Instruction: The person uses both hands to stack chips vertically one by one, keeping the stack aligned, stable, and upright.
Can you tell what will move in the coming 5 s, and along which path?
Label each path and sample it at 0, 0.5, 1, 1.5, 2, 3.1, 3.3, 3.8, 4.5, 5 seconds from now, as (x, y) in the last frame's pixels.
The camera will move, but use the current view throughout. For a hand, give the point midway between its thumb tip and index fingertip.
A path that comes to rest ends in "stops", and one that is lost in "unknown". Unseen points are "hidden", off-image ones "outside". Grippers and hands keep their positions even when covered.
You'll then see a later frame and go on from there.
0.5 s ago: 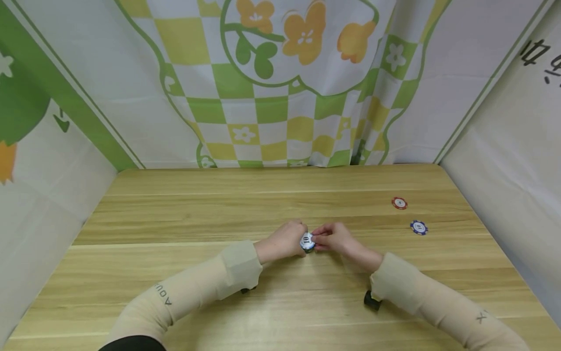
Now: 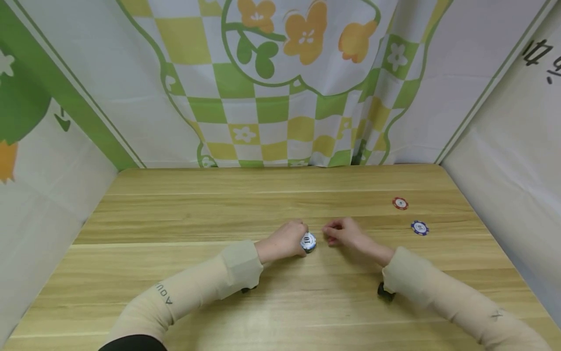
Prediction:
red poker chip marked 5: (401, 203) (401, 203) (401, 203) hidden hidden (397, 206) (396, 208) (386, 215) (368, 222) (356, 224)
right hand: (315, 230) (338, 218) (359, 207) (374, 201) (382, 201) (382, 205) (382, 204) (377, 208) (361, 215) (349, 216)

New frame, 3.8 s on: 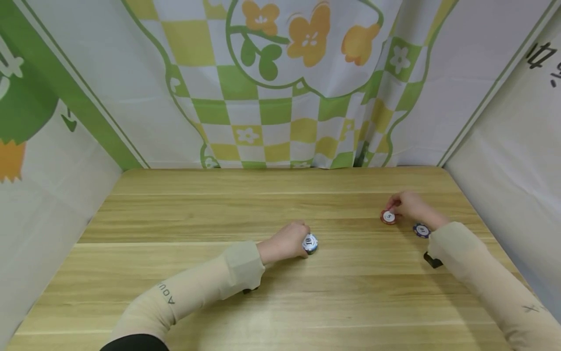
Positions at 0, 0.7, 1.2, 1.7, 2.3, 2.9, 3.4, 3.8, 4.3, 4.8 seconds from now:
red poker chip marked 5: (388, 216) (370, 223) (358, 225) (343, 227) (330, 233) (319, 239) (313, 241) stops
right hand: (379, 209) (363, 217) (351, 218) (338, 222) (326, 228) (316, 233) (310, 235) stops

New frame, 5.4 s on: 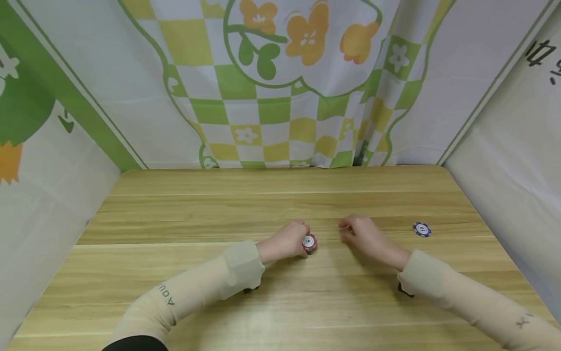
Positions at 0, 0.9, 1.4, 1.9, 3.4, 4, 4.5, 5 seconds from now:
blue poker chip marked 10: (422, 229) (422, 229) (422, 229) (422, 229) (408, 231) (387, 233) (369, 236) (353, 232)
right hand: (332, 229) (369, 223) (388, 222) (400, 223) (397, 225) (379, 225) (363, 229) (348, 228)

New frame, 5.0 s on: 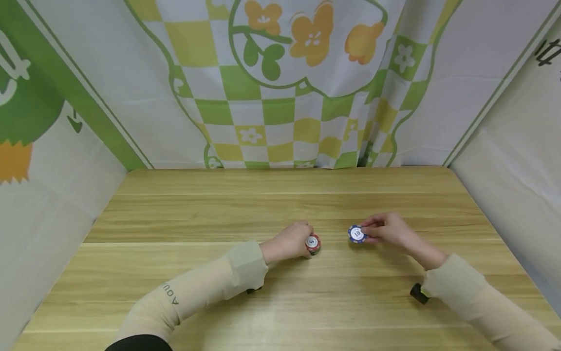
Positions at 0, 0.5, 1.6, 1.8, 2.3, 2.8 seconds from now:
blue poker chip marked 10: (357, 233) (339, 232) (316, 239) stops
right hand: (352, 228) (336, 228) (314, 234) (312, 235) stops

